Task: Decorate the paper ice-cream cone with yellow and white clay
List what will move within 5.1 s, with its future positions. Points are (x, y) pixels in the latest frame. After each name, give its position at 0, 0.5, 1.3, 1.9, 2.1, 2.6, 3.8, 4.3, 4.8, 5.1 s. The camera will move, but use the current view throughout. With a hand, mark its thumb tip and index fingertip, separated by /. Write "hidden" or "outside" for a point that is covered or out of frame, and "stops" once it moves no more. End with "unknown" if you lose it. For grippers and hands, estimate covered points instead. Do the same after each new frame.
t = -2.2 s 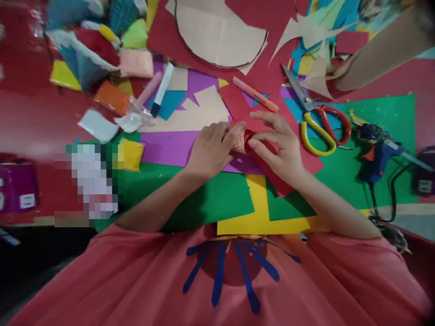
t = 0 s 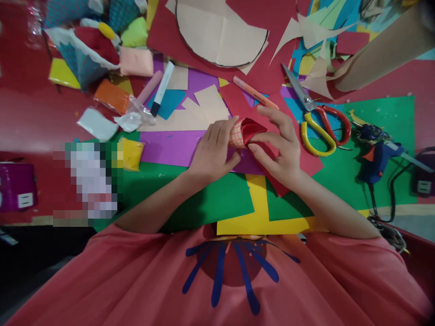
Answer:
left hand: (234, 149)/(239, 120) (235, 147)/(240, 123) (245, 150)/(243, 123) (251, 148)/(246, 140) (251, 148)/(245, 137) (250, 149)/(244, 145) (249, 155)/(236, 128) (251, 151)/(238, 132) (246, 146)/(240, 125) (247, 154)/(237, 122)
right hand: (251, 146)/(246, 143) (250, 144)/(246, 147) (258, 142)/(255, 132) (257, 142)/(252, 145) (256, 144)/(253, 145) (256, 146)/(254, 148) (251, 145)/(247, 144) (253, 145)/(250, 146) (254, 141)/(258, 133) (253, 145)/(252, 144)

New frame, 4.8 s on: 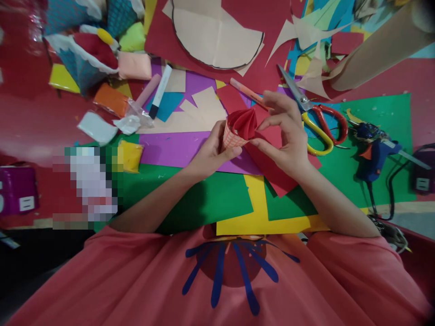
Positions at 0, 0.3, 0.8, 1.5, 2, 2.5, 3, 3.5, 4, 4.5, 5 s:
paper ice-cream cone with red top: (239, 130) (236, 135) (237, 135) (227, 139) (236, 147) (233, 145) (236, 133) (240, 139) (236, 137) (239, 139) (241, 140)
left hand: (244, 146)/(238, 126) (245, 154)/(235, 123) (244, 152)/(238, 125) (238, 147)/(234, 124) (241, 146)/(240, 135) (241, 148)/(241, 134) (241, 152)/(236, 126) (244, 159)/(245, 130) (238, 157)/(242, 129) (238, 161)/(248, 130) (238, 159)/(241, 146)
right hand: (252, 141)/(255, 134) (250, 145)/(249, 144) (249, 146)/(246, 148) (266, 128)/(258, 148) (246, 139)/(247, 140) (240, 149)/(248, 155) (255, 140)/(252, 146) (246, 153)/(243, 156) (250, 146)/(245, 150) (249, 149)/(249, 158) (250, 148)/(253, 156)

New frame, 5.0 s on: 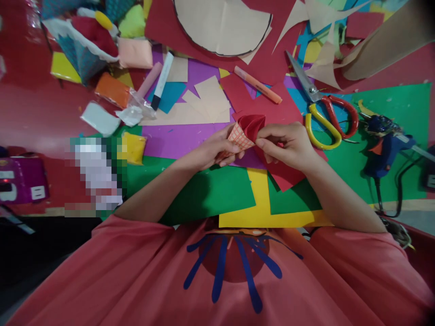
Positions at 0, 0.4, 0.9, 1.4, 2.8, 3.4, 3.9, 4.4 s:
paper ice-cream cone with red top: (245, 132) (245, 131) (239, 123) (241, 131) (241, 125) (240, 122) (230, 122) (229, 123)
left hand: (241, 152)/(245, 139) (241, 149)/(242, 141) (240, 147)/(242, 125) (245, 148)/(239, 117) (248, 146)/(240, 117) (251, 142)/(241, 118) (243, 139)/(236, 113) (242, 142)/(237, 117)
right hand: (254, 141)/(257, 149) (248, 143)/(257, 148) (272, 120)/(271, 123) (271, 128)/(265, 136) (262, 142)/(247, 135) (263, 130)/(255, 127) unknown

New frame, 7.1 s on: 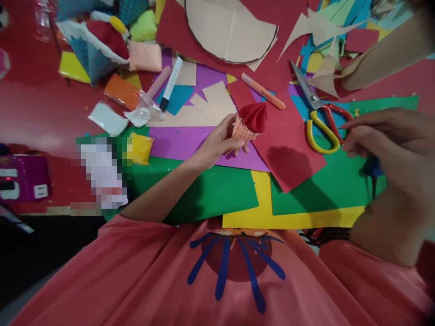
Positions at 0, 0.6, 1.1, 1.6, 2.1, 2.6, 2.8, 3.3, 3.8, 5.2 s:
paper ice-cream cone with red top: (247, 125) (243, 121) (245, 123) (245, 122) (242, 113) (262, 127) (263, 132) (255, 121) (251, 122) (254, 130)
left hand: (247, 142)/(247, 124) (249, 134)/(243, 120) (250, 136)/(242, 123) (249, 134)/(242, 123) (246, 131)/(250, 118) (252, 143)/(260, 119) (251, 144)/(263, 119) (242, 137)/(236, 113) (243, 137)/(239, 137) (251, 146)/(247, 117)
right hand: (351, 127)/(348, 126) (250, 105)/(260, 126) (249, 114)/(260, 130) (248, 111)/(262, 128) unknown

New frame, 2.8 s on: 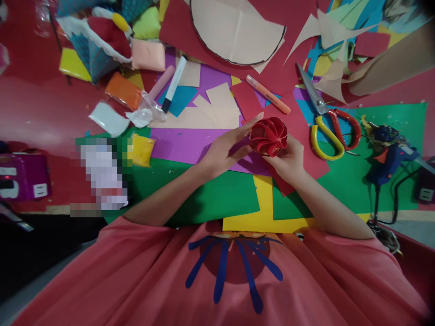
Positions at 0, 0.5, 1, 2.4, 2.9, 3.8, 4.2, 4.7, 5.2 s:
paper ice-cream cone with red top: (268, 137) (259, 126) (255, 127) (258, 135) (254, 135) (253, 141) (252, 140) (248, 131) (256, 133)
left hand: (255, 150)/(268, 124) (246, 142)/(241, 118) (247, 142)/(243, 141) (254, 152)/(252, 121) (252, 147)/(246, 119) (259, 159)/(257, 129) (259, 156)/(255, 128) (256, 145)/(253, 127) (260, 152)/(255, 125)
right hand: (254, 152)/(255, 134) (256, 144)/(260, 128) (256, 143)/(260, 129) (249, 151)/(251, 134) (261, 167)/(266, 149) (271, 154)/(282, 117) (265, 156)/(261, 116) (273, 144)/(280, 109) (257, 160)/(273, 110)

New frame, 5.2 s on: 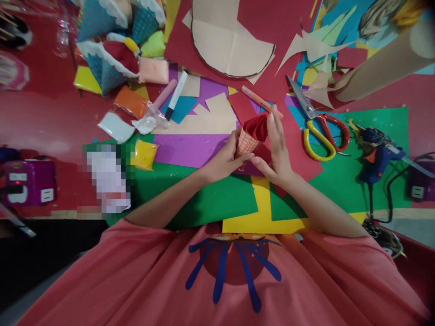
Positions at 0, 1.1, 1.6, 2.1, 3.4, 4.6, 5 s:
paper ice-cream cone with red top: (251, 137) (262, 130) (260, 131) (264, 126) (254, 116) stops
yellow clay packet: (145, 155) (145, 155) (145, 155) (145, 155) (256, 134) (247, 155) (246, 155)
right hand: (252, 161)/(264, 116) (258, 139)/(269, 113) (256, 141)/(268, 112) (262, 136)/(272, 118) (259, 138)/(257, 128) (253, 151)/(245, 149) (252, 151)/(252, 155)

